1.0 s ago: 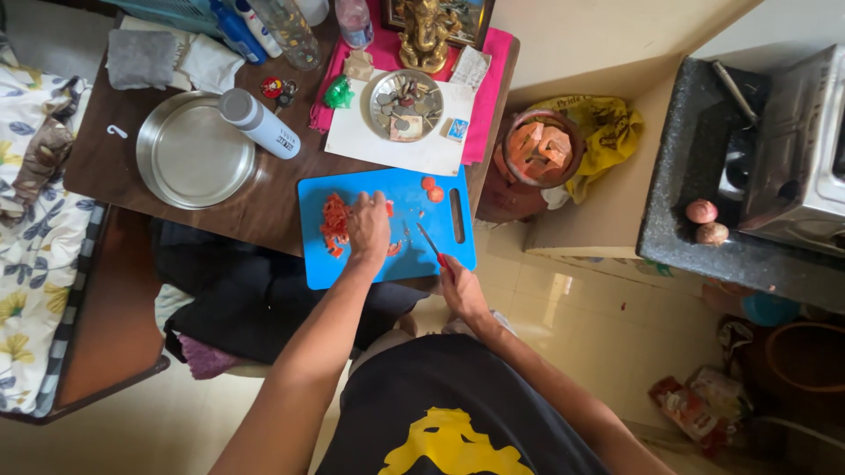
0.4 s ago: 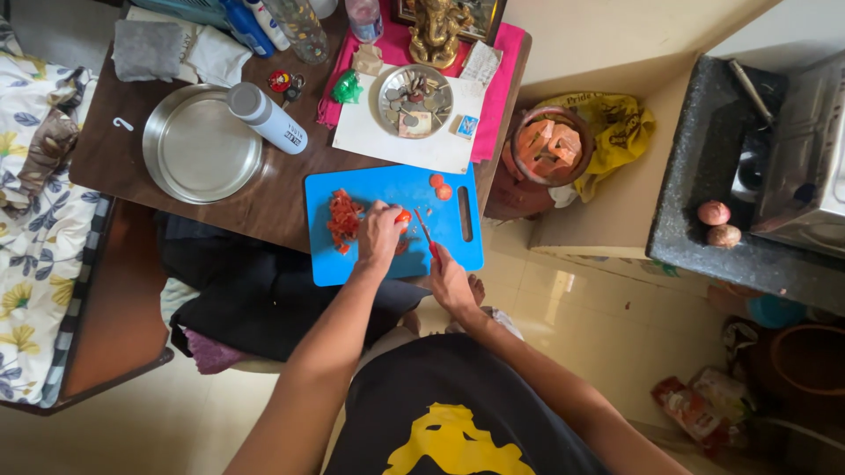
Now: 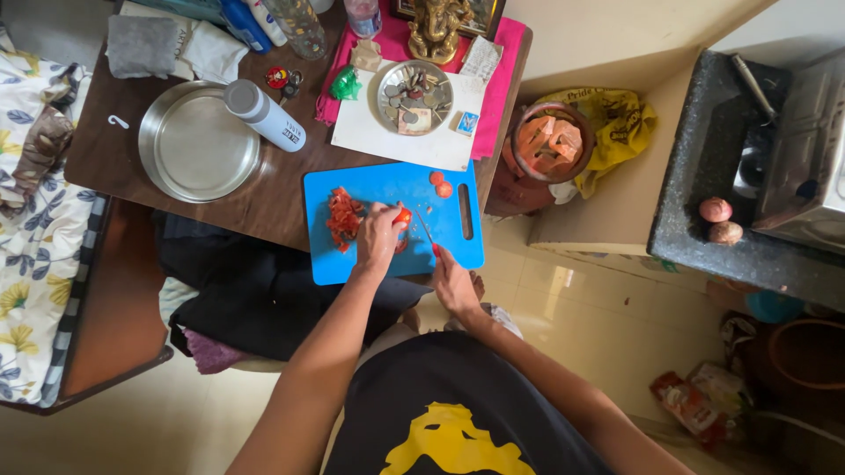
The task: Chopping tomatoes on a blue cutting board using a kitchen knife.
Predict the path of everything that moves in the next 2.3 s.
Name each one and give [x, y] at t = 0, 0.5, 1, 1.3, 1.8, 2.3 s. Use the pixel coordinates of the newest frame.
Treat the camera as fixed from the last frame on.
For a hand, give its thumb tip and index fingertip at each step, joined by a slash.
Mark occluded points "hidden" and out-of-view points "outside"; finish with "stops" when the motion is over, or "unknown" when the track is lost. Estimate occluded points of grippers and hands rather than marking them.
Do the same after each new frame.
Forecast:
red-handled kitchen knife: [430, 239] [422, 238] [415, 235] [426, 247] [426, 204] [433, 173]
right hand: [439, 257]/[437, 247] [431, 257]/[430, 242] [425, 250]/[420, 241] [439, 261]/[434, 255] [418, 220]/[433, 212] [431, 197]/[444, 197]

